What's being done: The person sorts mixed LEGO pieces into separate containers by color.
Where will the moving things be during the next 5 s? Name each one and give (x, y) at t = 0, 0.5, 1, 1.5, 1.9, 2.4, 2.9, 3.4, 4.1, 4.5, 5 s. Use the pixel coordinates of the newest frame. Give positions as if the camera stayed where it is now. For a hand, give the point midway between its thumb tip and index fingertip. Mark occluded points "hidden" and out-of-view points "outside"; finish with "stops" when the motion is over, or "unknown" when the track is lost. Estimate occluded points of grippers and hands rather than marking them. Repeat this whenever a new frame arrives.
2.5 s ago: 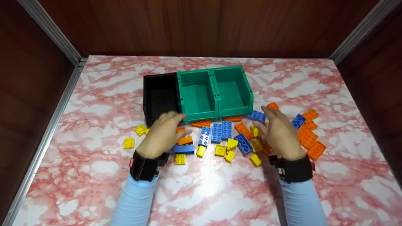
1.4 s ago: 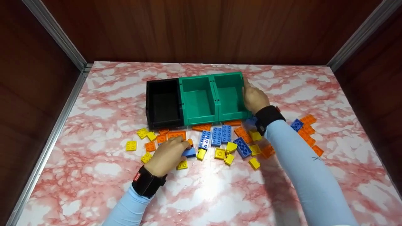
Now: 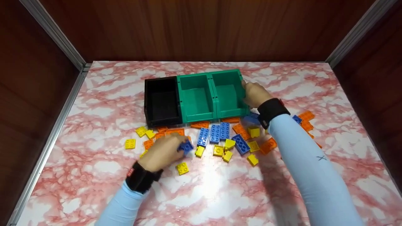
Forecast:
blue 2x4 brick: (186, 147) (162, 99) (167, 97) (162, 100) stops
blue 2x4 brick: hidden (167, 144) (167, 144) (167, 144) (167, 144) (169, 144) (169, 144) (166, 127) (168, 108) (167, 107) (164, 108)
left hand: (190, 145) (167, 96) (168, 92) (175, 102) (176, 134) (174, 142) (172, 140) (170, 127) (170, 104) (170, 103) (157, 108)

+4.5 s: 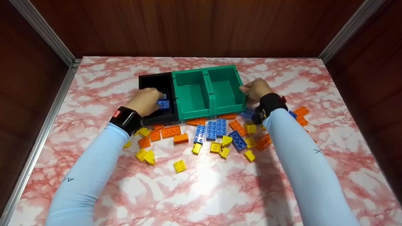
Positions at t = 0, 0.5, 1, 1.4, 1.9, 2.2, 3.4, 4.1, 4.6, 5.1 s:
yellow square brick: (136, 129) (136, 129) (136, 129) (136, 127) (127, 108) (160, 96) (201, 106) stops
left hand: (166, 100) (153, 105) (139, 122) (141, 126) (134, 107) (166, 94) (203, 100) (155, 107) (149, 129) (152, 132)

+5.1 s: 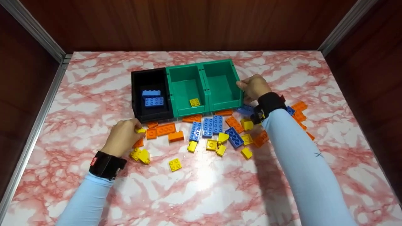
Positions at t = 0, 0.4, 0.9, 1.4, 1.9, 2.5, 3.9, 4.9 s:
small yellow brick: (141, 131) (140, 118) (176, 97) (190, 99) (185, 104) stops
yellow square brick: (118, 141) (118, 141) (118, 141) (118, 141) (118, 141) (118, 141) (144, 116) (192, 96)
left hand: (146, 130) (147, 118) (183, 97) (195, 98) (187, 100) (140, 114) (153, 115) (199, 93)

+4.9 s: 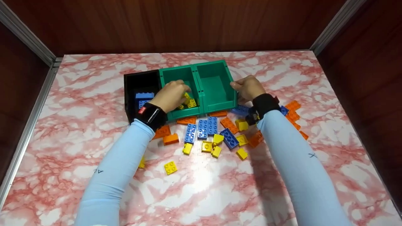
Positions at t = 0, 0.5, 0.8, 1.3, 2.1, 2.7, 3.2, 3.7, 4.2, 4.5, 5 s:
small orange brick: hidden hidden hidden hidden (149, 136) (159, 128) (215, 93) (214, 101) stops
left hand: (193, 94) (183, 104) (166, 117) (157, 130) (157, 135) (167, 129) (219, 93) (219, 92) (190, 118) (181, 136) (180, 142)

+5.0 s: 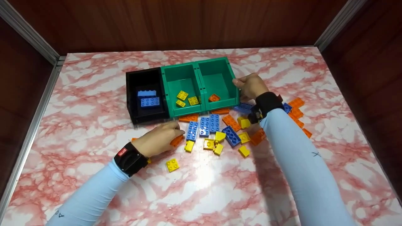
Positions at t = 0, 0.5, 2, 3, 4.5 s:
long orange brick: (177, 140) (184, 128) (223, 94) stops
left hand: (182, 140) (191, 128) (225, 85) (131, 83) (136, 102)

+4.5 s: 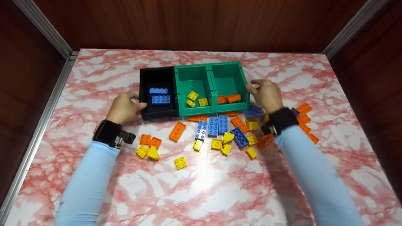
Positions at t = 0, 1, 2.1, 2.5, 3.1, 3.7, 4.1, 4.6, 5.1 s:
dark blue 2x4 brick: (239, 138) (239, 136) (158, 99) (163, 106) stops
blue 2x4 brick: (201, 130) (201, 130) (201, 130) (201, 130) (199, 134) (202, 140) (205, 145) (203, 137) (177, 113)
right hand: (250, 82) (241, 138) (168, 100) (171, 99) (200, 128) (207, 137) (209, 143) (207, 136) (181, 112)

